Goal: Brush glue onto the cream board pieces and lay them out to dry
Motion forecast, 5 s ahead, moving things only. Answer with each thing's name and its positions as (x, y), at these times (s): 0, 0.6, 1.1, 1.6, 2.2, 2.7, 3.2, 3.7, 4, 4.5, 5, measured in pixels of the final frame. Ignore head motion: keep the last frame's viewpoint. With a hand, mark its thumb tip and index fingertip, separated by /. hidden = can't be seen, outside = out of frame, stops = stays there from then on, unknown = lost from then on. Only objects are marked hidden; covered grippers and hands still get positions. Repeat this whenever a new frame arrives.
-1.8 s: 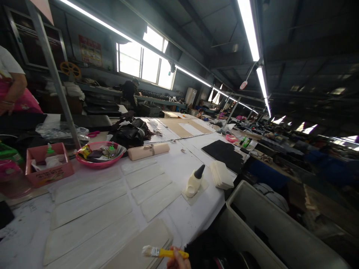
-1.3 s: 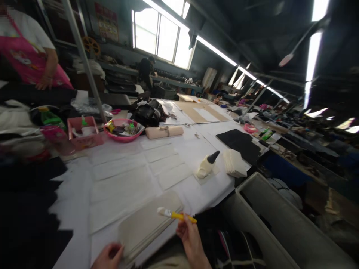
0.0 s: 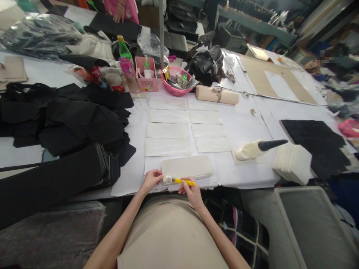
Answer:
yellow-handled glue brush: (179, 181) (190, 179) (206, 171) (179, 168) (184, 166) (213, 168) (179, 172) (213, 172) (182, 174) (200, 175) (217, 180)
right hand: (184, 181)/(182, 180) (194, 181)/(192, 179) (207, 173)/(206, 171) (183, 170)/(182, 168) (186, 167)/(185, 166) (212, 170)/(211, 168) (181, 172)/(179, 172) (214, 174)/(212, 172) (187, 176)/(185, 174) (203, 179)/(201, 176) (218, 182)/(217, 181)

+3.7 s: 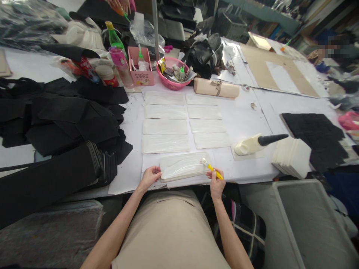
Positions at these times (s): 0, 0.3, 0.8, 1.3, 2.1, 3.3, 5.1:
yellow-handled glue brush: (212, 169) (180, 171) (199, 171) (216, 177) (193, 180) (227, 163) hidden
cream board piece: (185, 165) (185, 164) (184, 165) (183, 166) (183, 166) (184, 166) (232, 106)
left hand: (163, 174)/(161, 172) (163, 173)/(161, 172) (164, 173)/(161, 172) (164, 173)/(161, 172) (164, 173)/(160, 172) (167, 173)/(161, 174) (231, 106)/(228, 104)
right hand: (213, 170)/(211, 169) (185, 173)/(183, 171) (201, 176)/(199, 173) (217, 179)/(215, 177) (197, 184)/(194, 180) (226, 166)/(224, 163) unknown

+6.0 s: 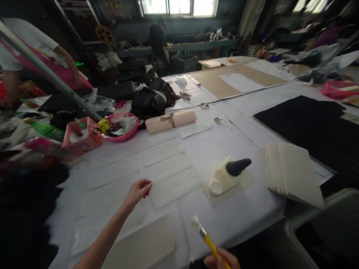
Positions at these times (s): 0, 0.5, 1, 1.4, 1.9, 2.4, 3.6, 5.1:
yellow-handled glue brush: hidden outside outside (142, 256) outside outside outside outside
cream board piece: (140, 245) (140, 245) (141, 246) (138, 252) stops
left hand: (153, 185)/(151, 186) outside outside outside outside outside outside outside

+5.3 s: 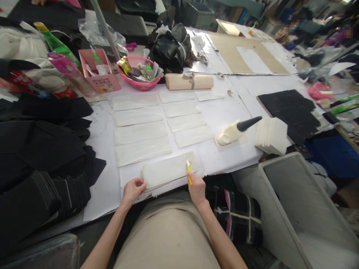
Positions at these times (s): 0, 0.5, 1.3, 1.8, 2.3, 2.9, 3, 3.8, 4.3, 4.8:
yellow-handled glue brush: (190, 172) (199, 169) (181, 176) (193, 181) (161, 191) (159, 188) (169, 186) (203, 177) (190, 184) (178, 183)
right hand: (189, 177)/(186, 175) (198, 171)/(195, 168) (184, 180)/(180, 177) (193, 185)/(190, 182) (162, 194)/(159, 193) (162, 187)/(162, 187) (173, 184)/(171, 184) (203, 181)/(200, 178) (190, 187)/(186, 184) (179, 187)/(176, 184)

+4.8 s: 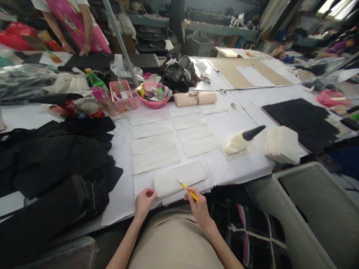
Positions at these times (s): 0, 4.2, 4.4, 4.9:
yellow-handled glue brush: (188, 190) (246, 153) (246, 154) (219, 168)
cream board piece: (180, 178) (222, 118) stops
right hand: (189, 193)/(186, 190) (247, 155)/(244, 154) (251, 153)/(249, 155) (224, 169)/(222, 169)

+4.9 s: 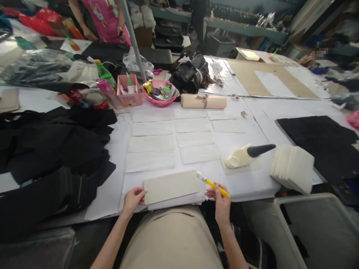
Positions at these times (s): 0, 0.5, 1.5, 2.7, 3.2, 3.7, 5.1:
yellow-handled glue brush: (213, 185) (160, 189) (159, 185) (169, 188) (194, 186) (157, 189) (159, 203)
right hand: (217, 187)/(216, 185) (163, 190)/(162, 190) (162, 185)/(163, 184) (174, 189)/(174, 186) (193, 189)/(194, 186) (160, 187)/(161, 188) (163, 204)/(163, 203)

